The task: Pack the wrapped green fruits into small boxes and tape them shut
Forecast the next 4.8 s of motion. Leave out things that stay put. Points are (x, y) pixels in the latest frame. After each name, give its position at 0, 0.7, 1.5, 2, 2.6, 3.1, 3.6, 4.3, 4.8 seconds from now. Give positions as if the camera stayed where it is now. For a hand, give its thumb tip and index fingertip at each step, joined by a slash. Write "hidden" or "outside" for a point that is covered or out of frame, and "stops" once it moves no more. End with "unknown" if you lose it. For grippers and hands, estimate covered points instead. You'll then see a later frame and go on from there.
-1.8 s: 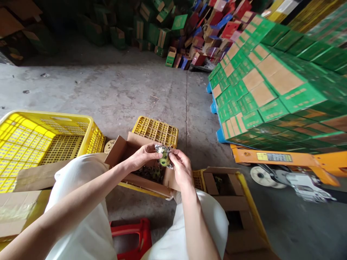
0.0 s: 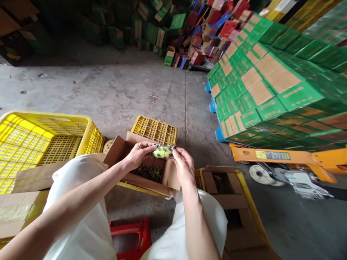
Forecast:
wrapped light green fruit: (162, 152) (160, 151) (154, 156) (152, 157) hidden hidden hidden hidden hidden
wrapped green fruit: hidden hidden hidden hidden (158, 168) (157, 160) (159, 155) (160, 152) (158, 152)
left hand: (158, 146)/(156, 146) (160, 154)/(160, 144) (156, 148)/(153, 150) (149, 152)/(153, 151) (146, 160)/(156, 156) (160, 154)/(158, 155) (156, 142)/(156, 147) (155, 140)/(153, 143) (153, 138)/(154, 144)
right hand: (173, 149)/(173, 150) (171, 149)/(169, 144) (164, 155)/(159, 155) (155, 175)/(153, 177) (165, 162)/(161, 167) (166, 157)/(161, 161) (169, 152)/(166, 151) (171, 150)/(169, 147) (171, 149)/(169, 148)

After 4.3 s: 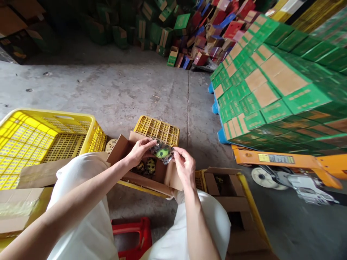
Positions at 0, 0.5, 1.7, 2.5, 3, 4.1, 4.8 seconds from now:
left hand: (158, 140)/(156, 143) (157, 138)/(157, 144) (160, 145)/(159, 143) (165, 156)/(166, 153) (165, 155)/(166, 147) (163, 151)/(162, 142) (164, 155)/(160, 146)
right hand: (174, 151)/(172, 148) (174, 150)/(172, 148) (169, 155)/(167, 142) (174, 150)/(170, 154) (173, 149)/(170, 147) (165, 156)/(166, 147) (165, 156)/(165, 145)

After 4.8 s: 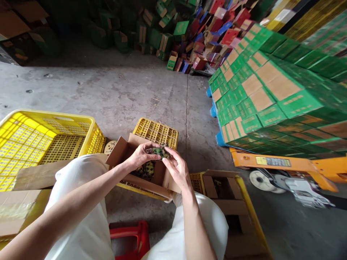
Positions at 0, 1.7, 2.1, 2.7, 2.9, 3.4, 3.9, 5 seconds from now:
wrapped green fruit: (159, 152) (164, 151) (164, 153) (165, 151) (165, 151) (165, 167) (164, 164) (163, 163)
left hand: (162, 157)/(159, 148) (162, 155)/(160, 146) (159, 153)/(159, 144) (154, 140)/(154, 149) (155, 143)/(152, 153) (145, 170)/(155, 168) (141, 175)/(152, 174) (144, 172)/(149, 162)
right hand: (164, 158)/(164, 147) (165, 155)/(165, 149) (165, 159)/(174, 140) (166, 154)/(167, 149) (167, 155)/(168, 149) (170, 167)/(164, 164) (166, 171)/(160, 164) (164, 170)/(161, 161)

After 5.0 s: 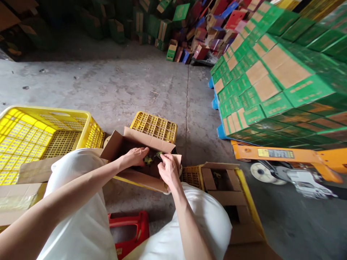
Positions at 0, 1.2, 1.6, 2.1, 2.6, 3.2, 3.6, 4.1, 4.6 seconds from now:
wrapped green fruit: (159, 155) (155, 164) stops
wrapped yellow-green fruit: (147, 160) (154, 150) (156, 150) (157, 150) (157, 150) (156, 151) (159, 147) stops
left hand: (142, 164)/(146, 155) (152, 148)/(154, 142) (153, 150)/(154, 141) (153, 153)/(149, 145) (152, 142)/(148, 144) (152, 138)/(153, 146) (153, 146)/(151, 142) (154, 150)/(154, 136) (153, 142)/(148, 143)
right hand: (161, 162)/(158, 154) (159, 156)/(161, 140) (165, 148)/(164, 147) (166, 147)/(166, 148) (170, 147)/(168, 150) (167, 148)/(163, 147) (171, 146)/(167, 140) (169, 147)/(171, 143) (170, 147)/(172, 146)

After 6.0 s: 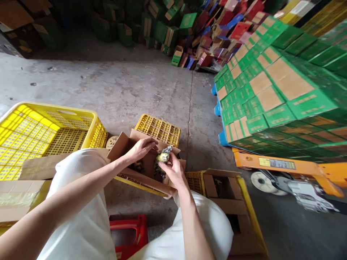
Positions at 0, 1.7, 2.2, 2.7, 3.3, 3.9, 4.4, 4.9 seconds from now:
wrapped yellow-green fruit: (164, 156) (172, 164) (174, 165) (176, 166) (176, 165) (171, 166) (174, 165) (175, 167)
yellow fruit in dotted wrapper: hidden (154, 156) (159, 160) (160, 156) (159, 150) (159, 157) (163, 155) (166, 155)
left hand: (157, 144)/(158, 146) (155, 155)/(156, 151) (162, 154)/(165, 151) (163, 164)/(168, 157) (163, 159)/(164, 147) (159, 164)/(168, 145) (162, 159)/(160, 152) (162, 155)/(161, 150)
right hand: (160, 161)/(163, 153) (171, 159)/(171, 155) unknown

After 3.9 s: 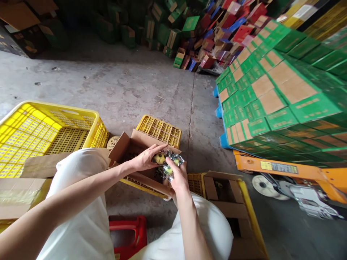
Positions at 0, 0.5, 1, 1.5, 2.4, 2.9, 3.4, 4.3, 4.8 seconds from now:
yellow fruit in dotted wrapper: (159, 158) (164, 156) (167, 156) (167, 159) (165, 162) (165, 167) (161, 166) (161, 167) (158, 165)
pale yellow fruit in dotted wrapper: hidden hidden hidden (140, 159) (148, 160) (153, 149) (155, 148) (158, 153) (158, 148)
left hand: (160, 165)/(168, 146) (163, 160)/(161, 152) (162, 156)/(162, 150) (137, 160)/(142, 157) (143, 164)/(152, 151) (150, 149)/(153, 140) (153, 143)/(153, 140) (157, 140)/(161, 146) (156, 139)/(155, 146)
right hand: (167, 156)/(171, 155) (171, 155)/(174, 153) (175, 154)/(177, 154) (175, 156)/(177, 156) (174, 159)/(177, 157) (173, 156)/(174, 157) (168, 158)/(170, 156) (164, 160)/(168, 157) (164, 157)/(164, 154)

